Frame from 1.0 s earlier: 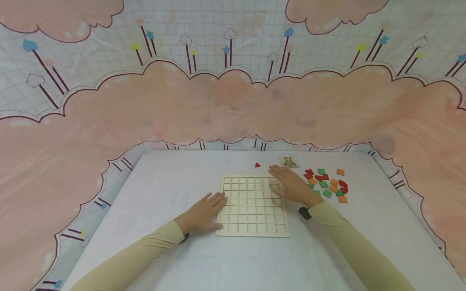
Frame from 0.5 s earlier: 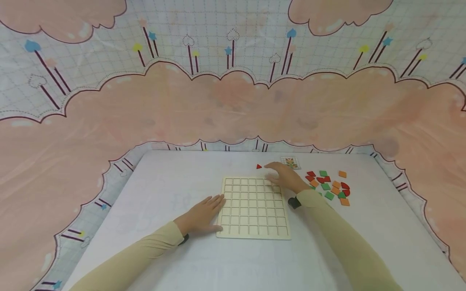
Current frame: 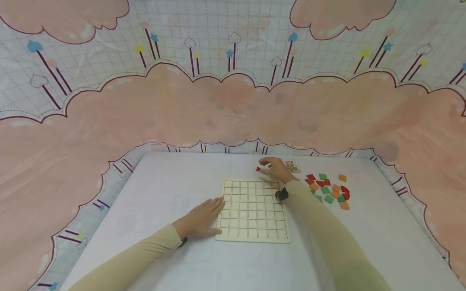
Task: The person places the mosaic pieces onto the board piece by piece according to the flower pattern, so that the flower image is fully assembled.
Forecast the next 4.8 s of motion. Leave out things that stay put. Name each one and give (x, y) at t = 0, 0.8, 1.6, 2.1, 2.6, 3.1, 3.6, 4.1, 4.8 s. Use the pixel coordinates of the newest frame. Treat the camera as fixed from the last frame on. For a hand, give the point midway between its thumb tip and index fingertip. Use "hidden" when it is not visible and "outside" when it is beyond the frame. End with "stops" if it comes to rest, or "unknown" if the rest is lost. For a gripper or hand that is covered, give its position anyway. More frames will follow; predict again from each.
right hand: (254, 166) (255, 168) (251, 172) stops

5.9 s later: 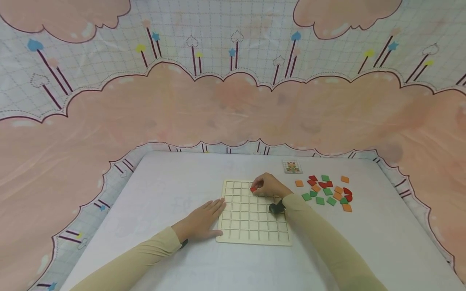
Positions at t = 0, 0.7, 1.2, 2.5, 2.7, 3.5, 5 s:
right hand: (248, 192) (248, 191) (249, 191) (262, 182) (273, 179) (307, 178) (303, 185)

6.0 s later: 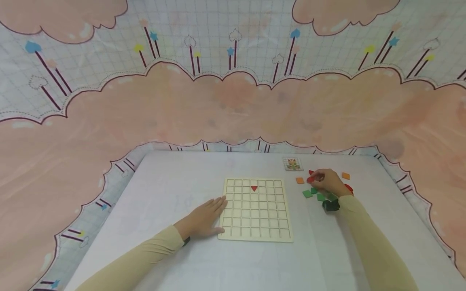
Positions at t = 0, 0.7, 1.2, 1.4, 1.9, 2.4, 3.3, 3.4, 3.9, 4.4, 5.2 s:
red quarter-circle tile: (311, 180) (283, 182) (268, 187) (265, 189) stops
right hand: (306, 181) (279, 183) (264, 188) (261, 189) (258, 190) (258, 190) (259, 191) (259, 191) (275, 181) (300, 172) (306, 174)

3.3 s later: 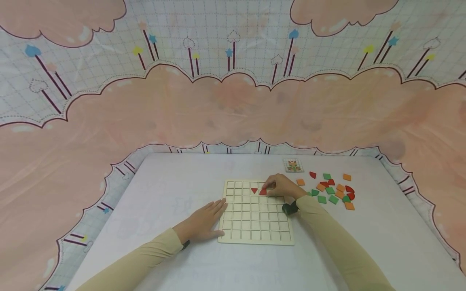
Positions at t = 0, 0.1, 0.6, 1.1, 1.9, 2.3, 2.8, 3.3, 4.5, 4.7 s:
right hand: (259, 193) (259, 192) (275, 183) (300, 173) (307, 175) (307, 177) (305, 179) (307, 177) (301, 176) (302, 177)

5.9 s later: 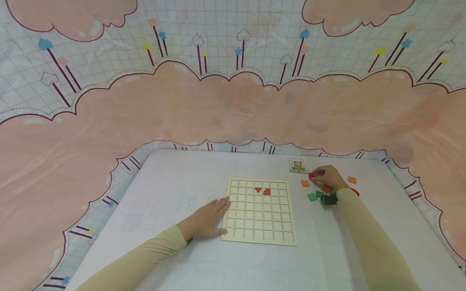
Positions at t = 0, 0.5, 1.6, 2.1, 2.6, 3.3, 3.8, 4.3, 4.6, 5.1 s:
red quarter-circle tile: (312, 175) (299, 174) (251, 187) (250, 191) stops
right hand: (306, 178) (294, 176) (245, 190) (244, 192) (245, 193) (261, 186) (296, 177) (306, 177) (302, 182) (300, 183)

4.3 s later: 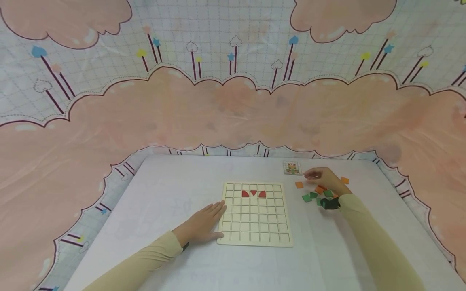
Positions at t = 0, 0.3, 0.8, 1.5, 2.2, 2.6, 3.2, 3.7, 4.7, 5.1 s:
orange square tile: (299, 185) (299, 185) (299, 185) (299, 184) (281, 182) (268, 187) (257, 196) (254, 199) stops
right hand: (300, 178) (296, 183) (295, 185) (295, 186) (276, 184) (263, 188) (252, 197) (251, 201) (267, 191) (293, 185)

